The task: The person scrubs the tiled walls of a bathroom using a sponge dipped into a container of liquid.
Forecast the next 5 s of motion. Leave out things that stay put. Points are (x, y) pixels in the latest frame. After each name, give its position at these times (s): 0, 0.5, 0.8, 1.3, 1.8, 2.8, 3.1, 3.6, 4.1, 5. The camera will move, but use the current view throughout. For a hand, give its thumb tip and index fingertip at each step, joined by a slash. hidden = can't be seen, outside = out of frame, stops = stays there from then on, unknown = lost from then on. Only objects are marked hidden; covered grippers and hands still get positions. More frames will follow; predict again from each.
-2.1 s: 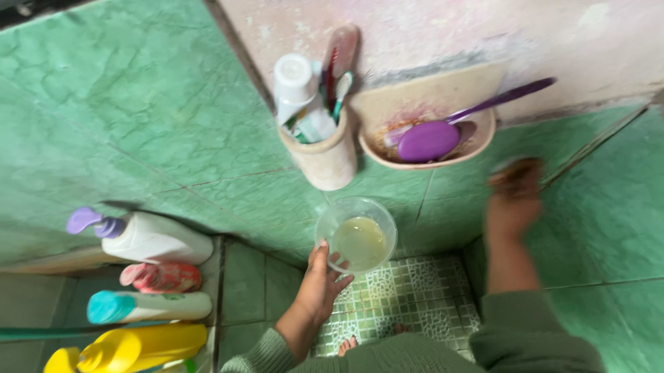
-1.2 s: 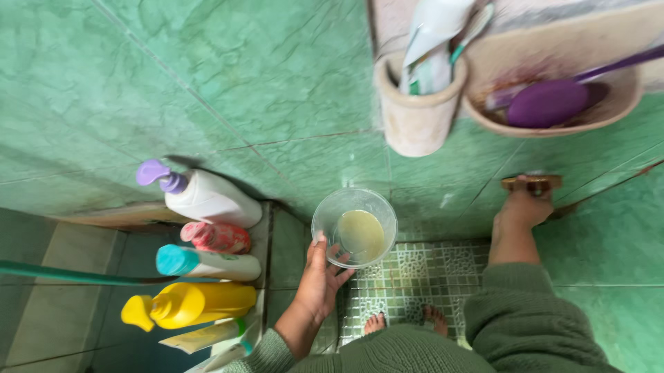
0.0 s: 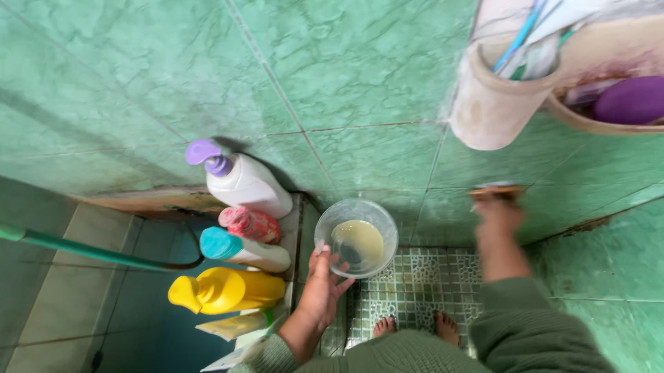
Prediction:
clear round plastic container: (356, 238) (355, 256) (355, 252) (356, 239) (361, 232) (355, 263) (358, 280) (347, 304) (348, 304) (445, 226)
small brown scrub brush: (497, 192) (391, 194) (395, 187) (441, 191) (543, 193) (377, 187) (371, 208) (359, 246) (345, 294) (506, 173)
left hand: (325, 250)/(325, 244) (327, 270)/(325, 263) (325, 265)/(325, 258) (326, 252)/(328, 246) (333, 244)/(334, 240) (337, 289)/(334, 283) (341, 309)/(337, 299) (327, 337)/(324, 325) (323, 331)/(322, 311) (398, 247)/(394, 229)
right hand: (488, 188)/(499, 187) (383, 190)/(381, 190) (401, 180)/(398, 182) (439, 186)/(438, 186) (560, 181)/(544, 184) (386, 206)/(372, 178) (418, 206)/(397, 199) (347, 203)/(324, 196) (358, 295)/(343, 281) (522, 193)/(502, 172)

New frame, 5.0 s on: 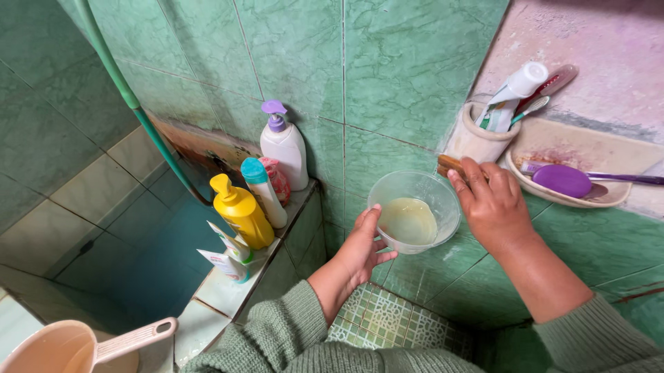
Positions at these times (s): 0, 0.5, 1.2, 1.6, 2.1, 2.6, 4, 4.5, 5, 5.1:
clear round plastic container: (413, 212) (405, 215) (409, 216) (411, 218) (406, 217) (409, 216) (401, 221) (399, 224) (397, 235) (395, 230)
small brown scrub brush: (454, 166) (460, 176) (468, 189) (470, 183) (469, 173) (508, 160) (482, 187) (477, 192) (479, 149) (464, 169)
left hand: (377, 207)/(379, 208) (371, 207)/(373, 207) (378, 206)/(375, 207) (380, 208)/(378, 207) (375, 210)/(371, 208) (376, 207)/(375, 206) (369, 216)/(368, 214) (366, 220)/(367, 217) (363, 227)/(363, 225) (361, 227)/(361, 225)
right hand: (460, 182)/(452, 163) (437, 168)/(443, 151) (450, 206)/(463, 178) (451, 198)/(468, 175) (451, 195)/(463, 169) (485, 175)/(515, 159) (474, 192)/(507, 174) (464, 217)/(471, 186) (484, 172)/(471, 152) (477, 184)/(457, 163)

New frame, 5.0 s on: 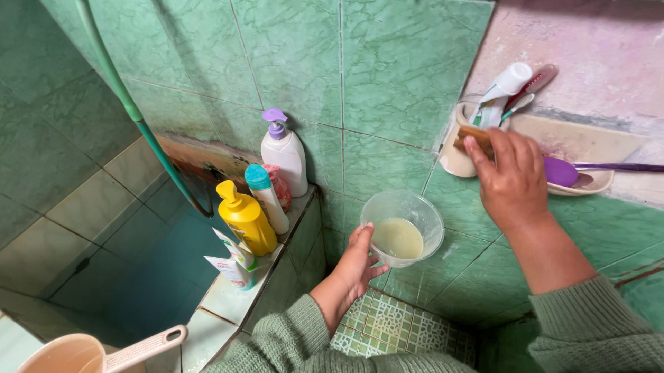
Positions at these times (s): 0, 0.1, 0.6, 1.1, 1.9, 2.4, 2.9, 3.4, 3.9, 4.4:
clear round plastic container: (403, 229) (400, 224) (402, 225) (395, 229) (413, 224) (453, 233) (452, 234) (463, 229) (453, 227) (450, 222)
small brown scrub brush: (476, 140) (463, 160) hidden hidden (418, 228) (514, 176) (508, 185) (598, 205) (578, 202) (593, 197)
left hand: (370, 223)/(368, 222) (367, 223)/(366, 222) (371, 220)/(371, 220) (363, 225)/(362, 225) (389, 223)/(386, 219) (421, 225)/(416, 222) (418, 222)/(414, 221) (430, 217)/(426, 216) (423, 215)/(415, 217) (420, 211)/(414, 212)
right hand: (483, 162)/(470, 143) (477, 173)/(457, 155) (438, 175)/(434, 156) (441, 147)/(441, 123) (426, 238)/(411, 231) (521, 201)/(515, 181) (527, 207)/(505, 189) (589, 224)/(608, 201) (579, 200)/(611, 205) (594, 193)/(613, 181)

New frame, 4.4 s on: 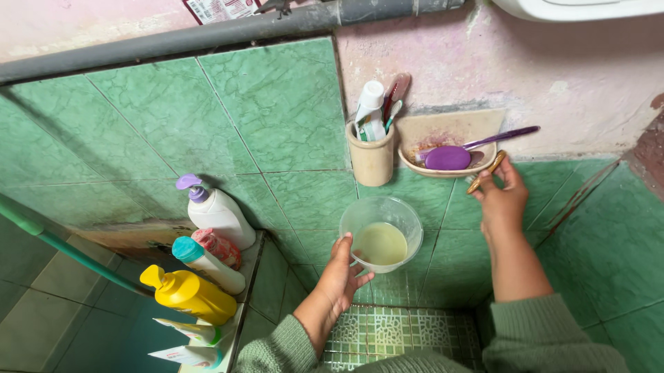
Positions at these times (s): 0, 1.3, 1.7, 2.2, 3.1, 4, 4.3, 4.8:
clear round plastic container: (381, 234) (350, 242) (354, 242) (350, 247) (297, 280) (274, 289) (267, 296) (267, 300)
small brown scrub brush: (486, 173) (382, 190) (390, 200) (380, 180) (296, 142) (258, 107) (244, 94) (215, 98)
left hand: (348, 235)/(350, 235) (318, 250)/(325, 245) (322, 252)/(325, 250) (317, 255)/(322, 253) (264, 298)/(275, 291) (237, 311)/(253, 301) (229, 319)/(246, 307) (232, 320)/(249, 310)
right hand: (483, 170)/(496, 155) (379, 204)/(390, 175) (384, 209)/(395, 184) (377, 198)/(377, 174) (311, 163)/(283, 145) (300, 191)/(277, 180) (260, 112)/(240, 94) (228, 113)/(212, 99)

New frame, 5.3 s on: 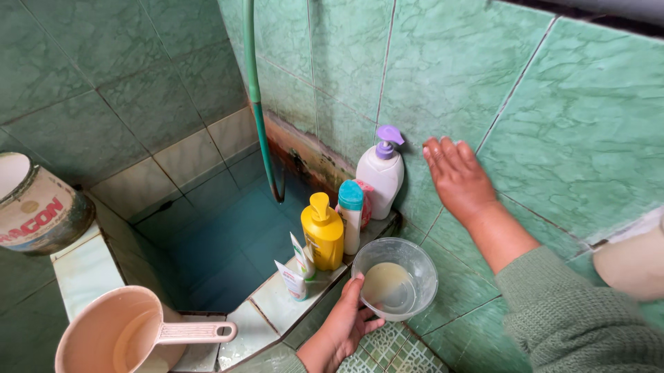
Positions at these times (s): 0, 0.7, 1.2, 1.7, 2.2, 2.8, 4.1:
clear round plastic container: (394, 279) (385, 274) (406, 265) (407, 275) (415, 264) (409, 265) (417, 269)
small brown scrub brush: hidden hidden (462, 75) (478, 82) (494, 90) (451, 161) (482, 133)
left hand: (359, 277)/(368, 276) (351, 278)/(358, 276) (371, 263)/(378, 260) (371, 272)/(376, 270) (382, 265)/(388, 262) (376, 266)/(380, 262) (384, 263)/(386, 264)
right hand: (441, 170)/(429, 145) (443, 213)/(430, 192) (466, 103)/(462, 77) (436, 221)/(425, 200) (505, 116)/(504, 94) (460, 190)/(447, 167) (493, 171)/(477, 141)

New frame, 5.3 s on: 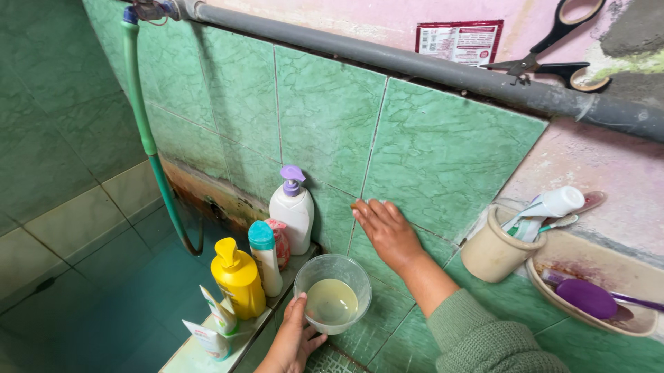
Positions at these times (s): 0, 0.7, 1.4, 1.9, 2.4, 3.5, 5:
clear round plastic container: (333, 293) (333, 298) (330, 296) (330, 300) (320, 319) outside outside
small brown scrub brush: hidden (356, 212) hidden hidden (384, 191) outside hidden
left hand: (301, 295)/(305, 295) (301, 300)/(306, 300) (298, 299)/(301, 297) (298, 303)/(300, 301) (287, 327)/(291, 322) outside unknown
right hand: (372, 227)/(357, 207) (371, 231)/(356, 212) (380, 260)/(365, 242) (391, 228)/(374, 207) (387, 220)/(375, 200) outside unknown

